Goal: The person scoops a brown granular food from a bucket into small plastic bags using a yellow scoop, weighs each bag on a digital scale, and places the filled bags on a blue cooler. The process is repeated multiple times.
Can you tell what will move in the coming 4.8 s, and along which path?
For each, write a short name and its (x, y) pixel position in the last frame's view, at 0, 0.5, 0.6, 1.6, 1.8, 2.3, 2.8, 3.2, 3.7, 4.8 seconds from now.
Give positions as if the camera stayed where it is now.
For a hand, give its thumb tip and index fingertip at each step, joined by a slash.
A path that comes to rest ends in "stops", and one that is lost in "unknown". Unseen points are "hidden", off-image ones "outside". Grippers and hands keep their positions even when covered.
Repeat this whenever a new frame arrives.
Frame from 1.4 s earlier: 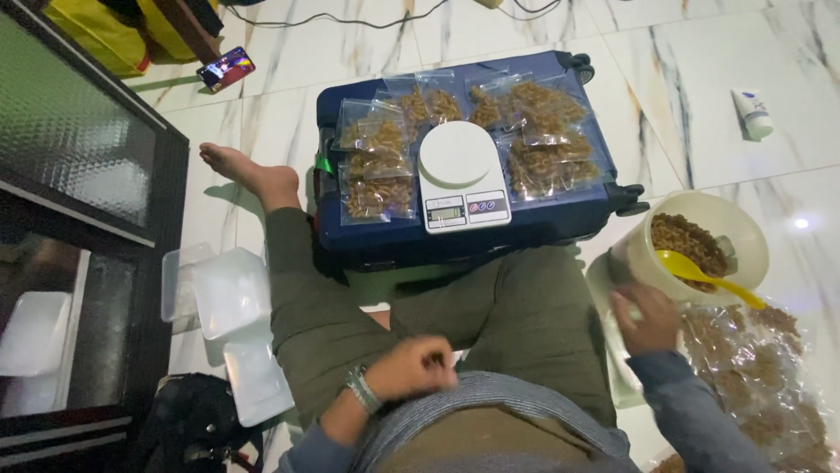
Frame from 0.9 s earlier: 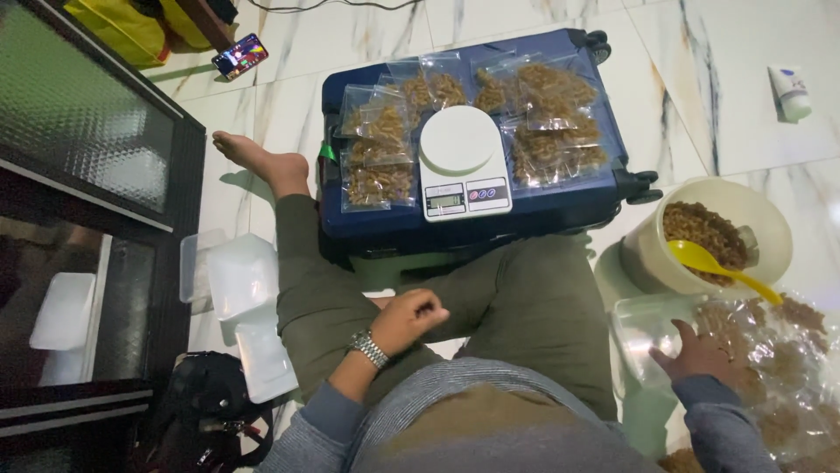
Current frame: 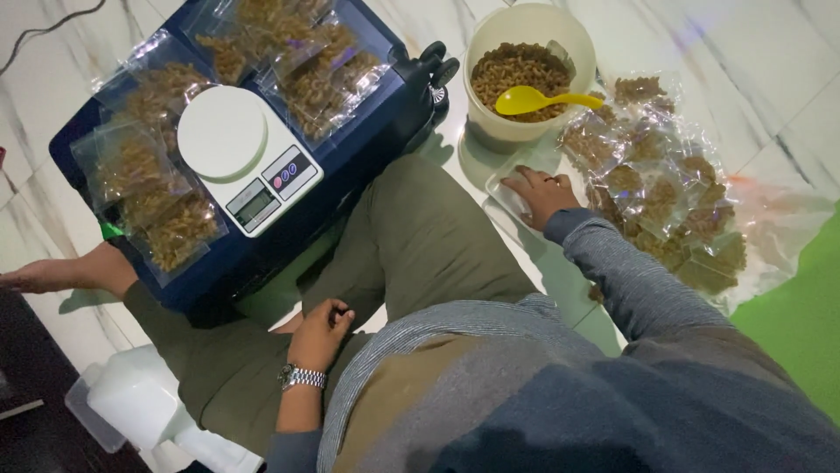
small clear empty plastic bag: hidden (535, 188) (531, 175) (303, 293) (320, 299) (327, 291) (329, 286) (328, 294) (334, 302) (338, 311)
left hand: (352, 315)/(344, 311) (352, 316)/(345, 310) (350, 316)/(343, 310) (264, 319)/(242, 319) (352, 309)/(335, 308) (336, 307)/(336, 311) (337, 309)/(339, 312) (349, 317)/(319, 298) (349, 317)/(318, 282) (353, 328)/(321, 285)
right hand: (525, 213)/(503, 181) (536, 175)/(536, 175) (538, 181)/(542, 167) (337, 267)/(340, 263) (348, 280)/(350, 275) (351, 289)/(356, 280) (360, 290)/(353, 288) (362, 282)/(344, 280) (358, 289)/(334, 291) (362, 289)/(340, 293)

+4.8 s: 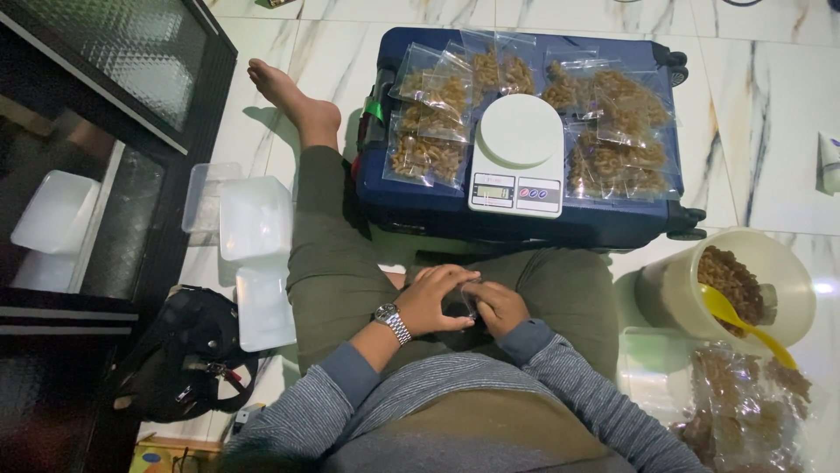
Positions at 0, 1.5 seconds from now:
small clear empty plastic bag: (459, 300) (450, 275)
left hand: (471, 323)/(476, 273) (459, 299)/(447, 250)
right hand: (482, 301)/(462, 288) (756, 299)/(771, 305)

